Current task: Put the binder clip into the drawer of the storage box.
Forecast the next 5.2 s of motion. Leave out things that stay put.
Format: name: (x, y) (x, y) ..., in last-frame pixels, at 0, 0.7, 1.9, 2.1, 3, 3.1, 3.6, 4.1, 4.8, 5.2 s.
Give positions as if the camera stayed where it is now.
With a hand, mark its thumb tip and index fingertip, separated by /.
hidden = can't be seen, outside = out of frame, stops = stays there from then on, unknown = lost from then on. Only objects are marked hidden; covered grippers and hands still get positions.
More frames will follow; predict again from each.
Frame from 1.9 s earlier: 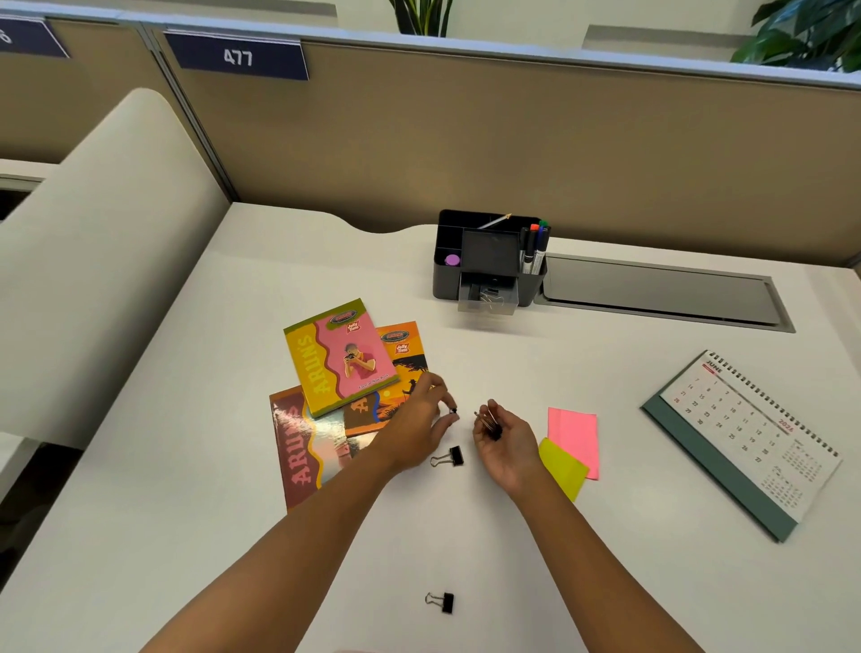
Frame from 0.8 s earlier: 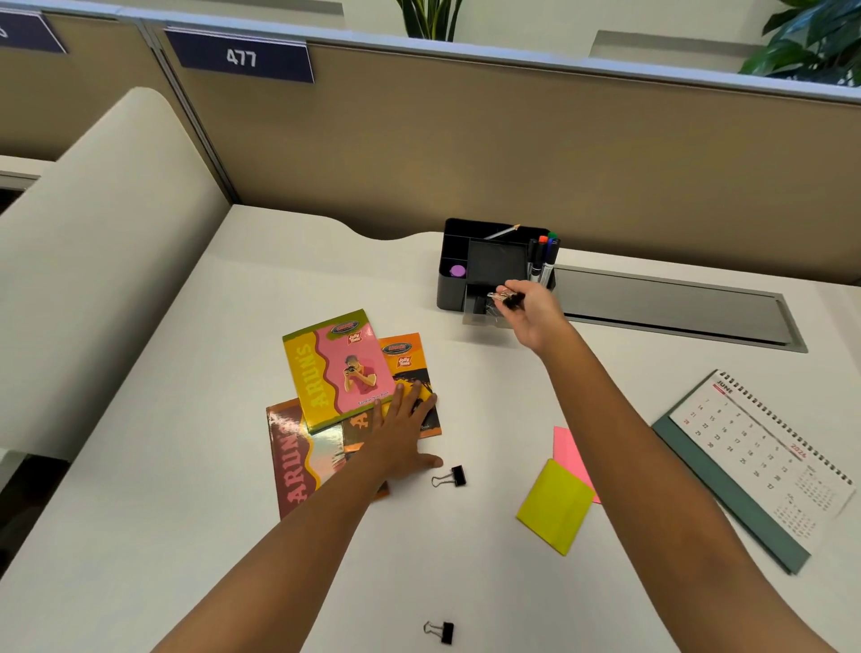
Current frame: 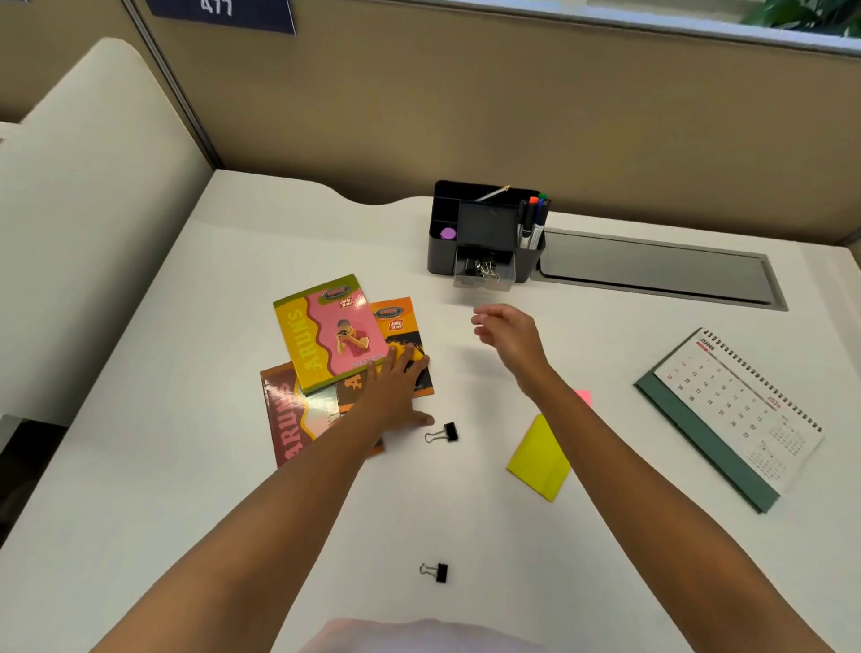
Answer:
black binder clip: (447, 432) (447, 432) (453, 425) (468, 389) (480, 267) (474, 268) hidden hidden hidden hidden
small clear plastic drawer: (483, 273) (483, 273) (483, 273) (483, 273) (483, 273) (483, 273) (483, 273) (475, 261) (470, 256) (482, 256)
right hand: (479, 331)/(470, 324) (441, 596)/(422, 555) (444, 439)/(445, 423) (460, 400)/(462, 391) (507, 276)/(482, 263) (500, 282)/(475, 268) (484, 276)/(482, 258) (478, 267)/(492, 237) (487, 250)/(490, 245) (493, 265)/(490, 245)

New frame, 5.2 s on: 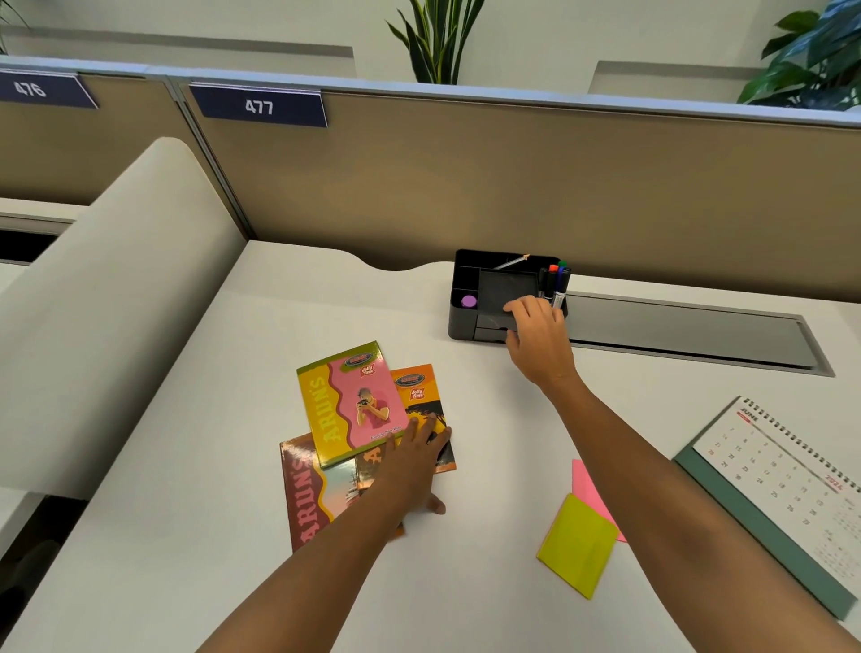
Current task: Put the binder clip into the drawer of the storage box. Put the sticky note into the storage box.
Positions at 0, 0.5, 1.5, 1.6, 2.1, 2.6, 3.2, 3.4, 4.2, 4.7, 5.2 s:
yellow sticky note pad: (579, 545) (579, 545) (571, 532) (563, 503) (578, 268) (544, 239) (530, 269) stops
pink sticky note pad: (589, 491) (589, 491) (589, 491) (589, 491) (589, 491) (589, 491) (589, 491) (589, 491) (592, 533) (570, 490) (577, 299)
left hand: (444, 506)/(445, 423) (444, 507)/(445, 425) (443, 510)/(445, 426) (443, 511)/(444, 426) (442, 510)/(443, 426) (441, 508)/(443, 427) (442, 507)/(443, 424) (441, 505)/(442, 422) (538, 518)/(531, 444) (538, 497)/(528, 439) (469, 470)/(453, 390)
right hand: (515, 333)/(511, 313) (563, 430)/(566, 414) (552, 512)/(585, 508) (551, 472)/(574, 474) (606, 256)/(592, 250) (569, 235)/(542, 231) (578, 244)/(543, 226) (582, 252)/(563, 235) (602, 581)/(585, 489) (567, 480)/(580, 475) (606, 286)/(596, 283)

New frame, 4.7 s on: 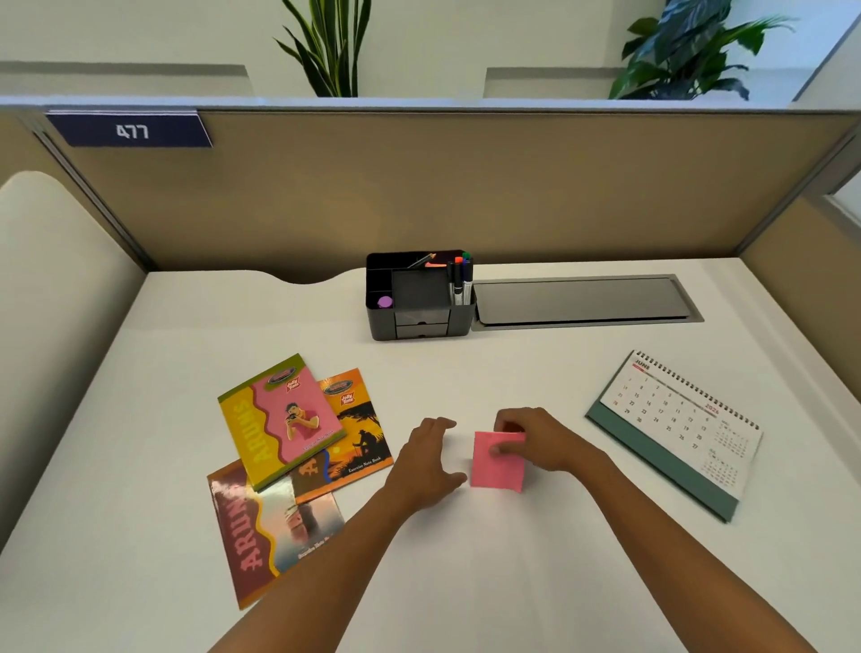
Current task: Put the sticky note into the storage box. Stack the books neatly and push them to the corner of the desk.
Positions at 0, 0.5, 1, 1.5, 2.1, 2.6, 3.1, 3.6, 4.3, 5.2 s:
pink sticky note pad: (498, 460) (478, 287) (452, 226) (440, 250) (436, 264) stops
pink and yellow book: (281, 420) (281, 420) (281, 420) (281, 420) (281, 420) (281, 420) (282, 416) (331, 424) (326, 436) (315, 481)
orange and black book: (348, 439) (348, 439) (348, 439) (348, 439) (348, 439) (348, 439) (341, 437) (361, 474) (339, 497) (325, 553)
maroon and grey book: (274, 525) (274, 525) (274, 525) (274, 525) (274, 525) (274, 525) (274, 525) (274, 525) (279, 515) (326, 558)
left hand: (469, 473)/(454, 421) (405, 462)/(381, 389) (402, 465)/(380, 389) (402, 465)/(379, 389) (402, 465)/(380, 390) (388, 450)/(360, 391) (284, 434)/(229, 447) (334, 440)/(286, 440) (265, 478)/(215, 507) (302, 443)/(290, 453)
right hand: (492, 452)/(503, 444) (498, 269)/(489, 267) (479, 221)/(462, 219) (465, 240)/(446, 243) (477, 245)/(461, 238) (430, 358)/(422, 346) (356, 423)/(367, 397) (347, 426)/(371, 399) (326, 471)/(374, 431) (313, 523)/(362, 444)

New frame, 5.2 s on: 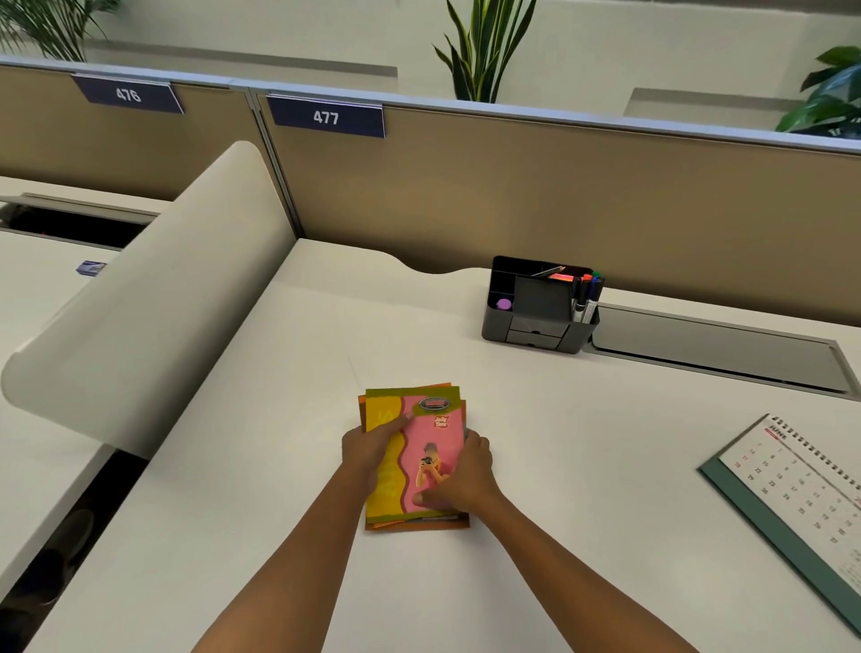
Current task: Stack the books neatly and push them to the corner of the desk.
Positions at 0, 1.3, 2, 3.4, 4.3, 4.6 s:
pink and yellow book: (414, 454) (468, 408) (469, 414) (409, 314) (410, 301) (407, 301)
orange and black book: (417, 521) (474, 373) (471, 387) hidden hidden hidden
maroon and grey book: (414, 526) (473, 371) (471, 385) hidden hidden hidden
left hand: (413, 415)/(399, 422) (447, 359)/(450, 385) (471, 428)/(463, 398) (405, 338)/(375, 327) (402, 334)/(361, 308) (397, 343)/(361, 311)
right hand: (409, 491)/(460, 432) (512, 375)/(499, 389) (487, 431)/(491, 400) (433, 341)/(429, 342) (427, 344)/(444, 333) (422, 348)/(438, 335)

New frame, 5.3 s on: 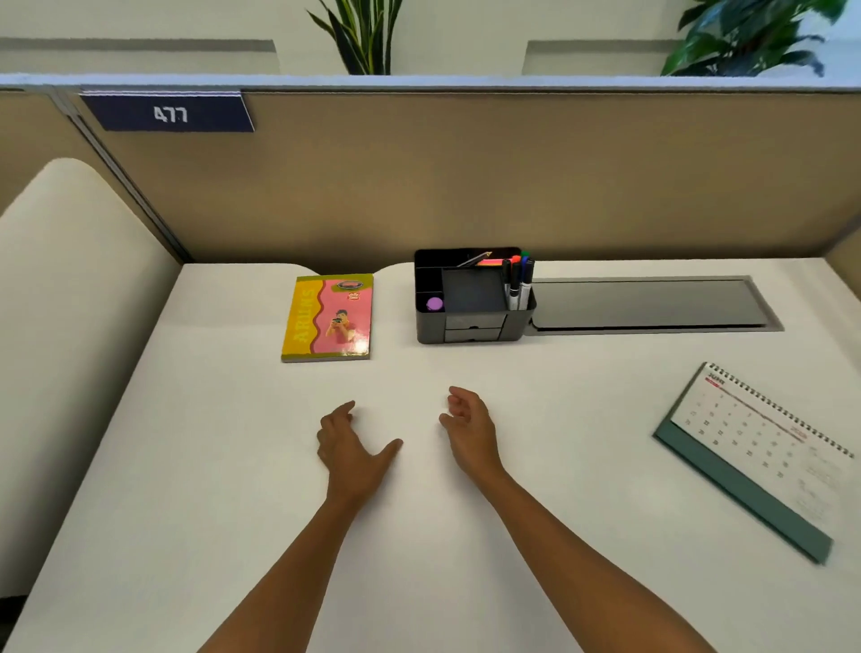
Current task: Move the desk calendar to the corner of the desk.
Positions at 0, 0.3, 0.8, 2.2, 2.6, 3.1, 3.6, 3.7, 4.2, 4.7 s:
spiral desk calendar: (759, 458) (759, 458) (694, 446) (726, 395) (740, 382) (816, 349) (838, 329) (840, 329) (856, 324) outside
left hand: (406, 444)/(362, 408) (513, 457)/(488, 423) (710, 459)/(665, 416) (712, 345)/(713, 361) (741, 303)/(740, 331) (815, 264)/(806, 294) (853, 239)/(818, 280) (850, 241)/(805, 282) outside/(844, 279) (812, 260)/(812, 282)
right hand: (454, 420)/(460, 394) (638, 428)/(647, 405) (820, 481)/outside outside outside outside outside outside outside outside

